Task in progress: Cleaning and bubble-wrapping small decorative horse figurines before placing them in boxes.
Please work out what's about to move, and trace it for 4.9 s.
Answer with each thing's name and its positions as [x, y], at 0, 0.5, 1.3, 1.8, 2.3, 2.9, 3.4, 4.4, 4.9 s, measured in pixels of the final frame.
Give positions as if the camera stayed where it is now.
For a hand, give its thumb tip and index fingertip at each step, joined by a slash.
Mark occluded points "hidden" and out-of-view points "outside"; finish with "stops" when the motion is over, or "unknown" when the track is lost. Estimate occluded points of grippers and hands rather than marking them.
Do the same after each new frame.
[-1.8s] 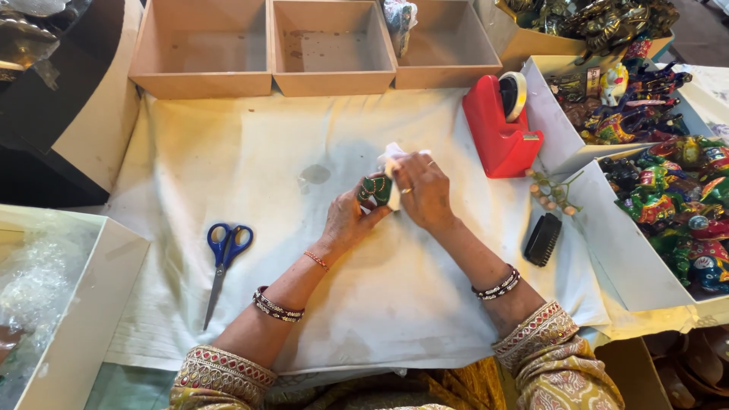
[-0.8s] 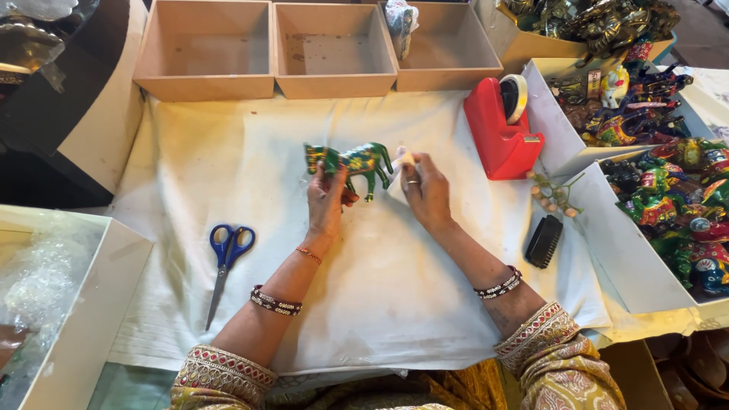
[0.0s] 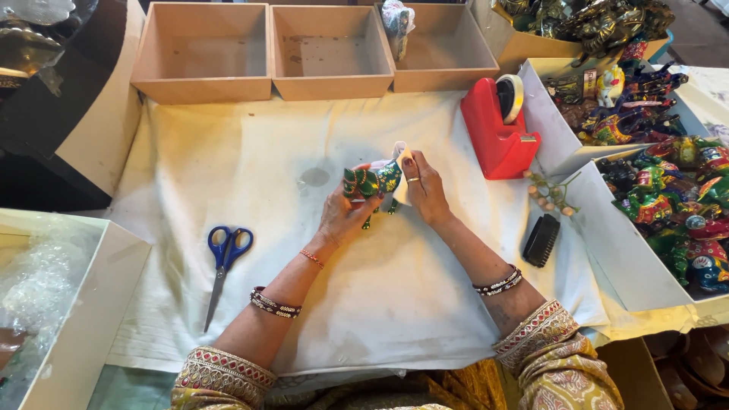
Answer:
green painted horse figurine: [375, 180] [343, 160] [370, 161] [364, 199] [393, 181] [375, 171] [369, 174] [367, 178] [383, 184]
small white wiping cloth: [401, 166] [375, 160] [399, 165] [393, 153] [419, 163] [408, 163] [402, 179] [432, 150] [414, 154]
left hand: [380, 196]/[371, 168] [340, 167]/[345, 167] [360, 179]/[358, 161] [384, 200]/[378, 171] [384, 201]/[383, 173] [364, 185]/[363, 167] [363, 190]/[364, 157] [371, 191]/[355, 168] [383, 205]/[370, 163]
right hand: [405, 160]/[401, 160] [372, 198]/[370, 164] [401, 173]/[401, 157] [389, 187]/[390, 164] [435, 144]/[415, 150] [406, 161]/[401, 156] [402, 166]/[391, 160] [448, 147]/[440, 137] [422, 154]/[417, 155]

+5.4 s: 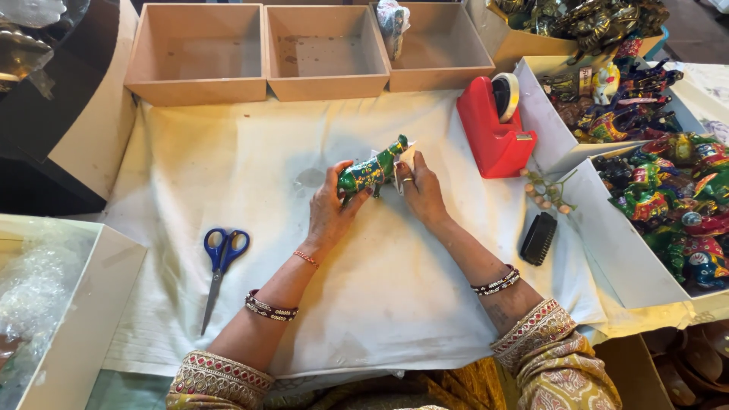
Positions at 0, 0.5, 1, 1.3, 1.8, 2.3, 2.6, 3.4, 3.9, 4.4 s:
green painted horse figurine: [370, 172] [395, 162] [371, 184] [393, 160] [381, 175] [386, 176] [380, 173] stops
small white wiping cloth: [399, 167] [356, 176] [392, 139] [348, 177] [430, 136] [439, 143] [439, 143] [430, 154] stops
left hand: [370, 189]/[350, 162] [374, 206]/[359, 172] [380, 200]/[364, 169] [363, 209]/[359, 185] [380, 201]/[366, 168] [375, 192]/[366, 165] [345, 173]/[348, 163] [323, 226]/[313, 205] [170, 400]/[174, 389] [180, 389]/[179, 385]
right hand: [402, 161]/[404, 155] [362, 197]/[361, 175] [393, 171]/[391, 152] [362, 202]/[350, 178] [437, 154]/[436, 132] [415, 168]/[425, 150] [416, 168]/[423, 152] [426, 161]/[432, 146] [421, 162]/[426, 148] [420, 150]/[426, 137]

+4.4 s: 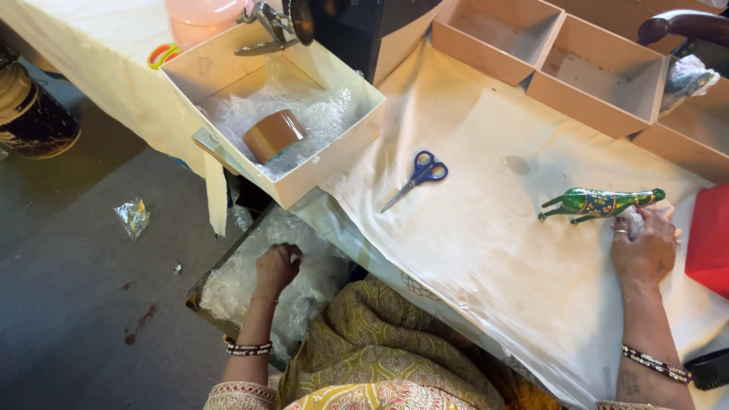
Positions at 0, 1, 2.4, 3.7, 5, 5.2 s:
green painted horse figurine: [598, 203] [598, 203] [598, 203] [598, 203] [598, 203] [619, 202]
clear bubble wrap sheet: hidden [509, 174] [541, 239] [605, 229] [577, 223] [557, 227]
left hand: [295, 261]/[296, 258] [507, 180]/[511, 176] [524, 267]/[518, 204] [286, 282]/[270, 287] [574, 235]/[607, 202] [553, 211]/[571, 195]
right hand: [620, 224]/[638, 217] [607, 251]/[649, 227] [596, 225]/[597, 208] [651, 221]/[655, 217] [603, 227]/[609, 215] [608, 220]/[668, 201]

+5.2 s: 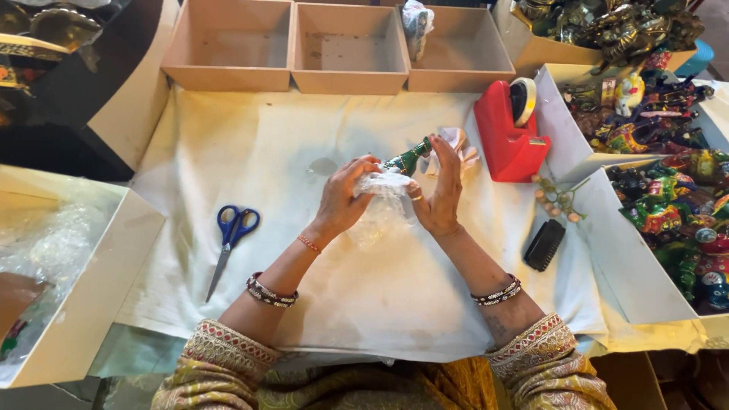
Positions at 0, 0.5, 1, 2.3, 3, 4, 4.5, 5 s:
green painted horse figurine: [402, 163] [403, 166] [455, 143] stops
clear bubble wrap sheet: [383, 203] [370, 197] [375, 198] [370, 178] [364, 163] [343, 164] stops
left hand: [372, 190]/[376, 170] [357, 177]/[359, 171] [363, 174]/[358, 169] [324, 155]/[320, 150] [335, 177]/[315, 132] [362, 174]/[357, 160] [383, 204]/[382, 199] [374, 193]/[370, 189]
right hand: [407, 181]/[437, 140] [407, 172]/[433, 142] [459, 148]/[494, 127] [423, 170]/[413, 162] [400, 179]/[396, 165] [370, 209]/[370, 186] [357, 241]/[355, 233] [407, 190]/[396, 179]

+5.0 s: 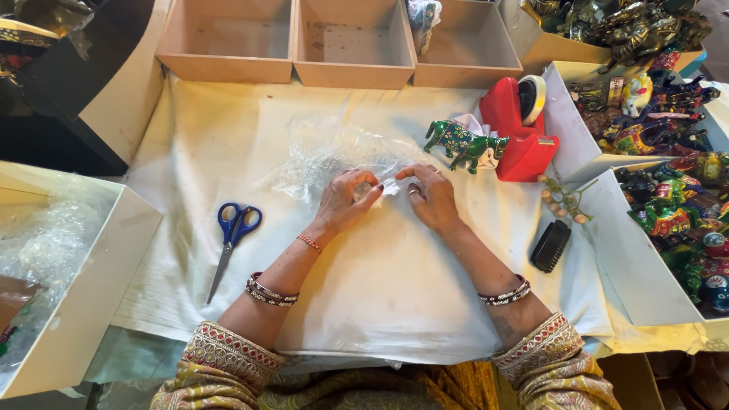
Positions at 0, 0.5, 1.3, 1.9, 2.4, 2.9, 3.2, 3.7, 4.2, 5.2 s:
clear bubble wrap sheet: [347, 159] [339, 147] [353, 156] [355, 152] [349, 159] [351, 147] [351, 148] [359, 173] [370, 176] [353, 185]
left hand: [378, 190]/[374, 186] [366, 176]/[362, 170] [368, 172]/[370, 170] [375, 189]/[385, 175] [374, 192]/[387, 179] [354, 167]/[356, 169] [335, 158]/[340, 156] [386, 219]/[392, 214] [360, 191]/[352, 159] [277, 131]/[305, 132]
right hand: [411, 187]/[400, 176] [402, 188]/[398, 170] [416, 173]/[415, 167] [395, 197]/[389, 163] [408, 193]/[391, 177] [412, 185]/[397, 177] [416, 176]/[408, 170] [416, 182]/[407, 169] [388, 199]/[397, 164] [401, 192]/[391, 187]

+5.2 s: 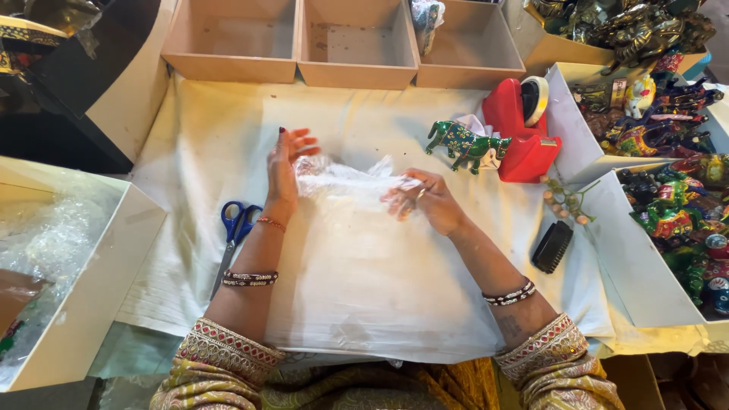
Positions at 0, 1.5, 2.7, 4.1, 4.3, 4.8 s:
clear bubble wrap sheet: [355, 184] [377, 173] [367, 185] [366, 203] [357, 212] [351, 213]
left hand: [280, 130]/[308, 131] [373, 198]/[373, 170] [372, 199]/[369, 175] [364, 198]/[365, 193] [369, 188]/[370, 186] [363, 187]/[367, 185]
right hand: [403, 192]/[393, 187] [375, 221]/[376, 183] [389, 203]/[381, 176] [412, 194]/[396, 183] [398, 187]/[396, 178] [373, 218]/[369, 204]

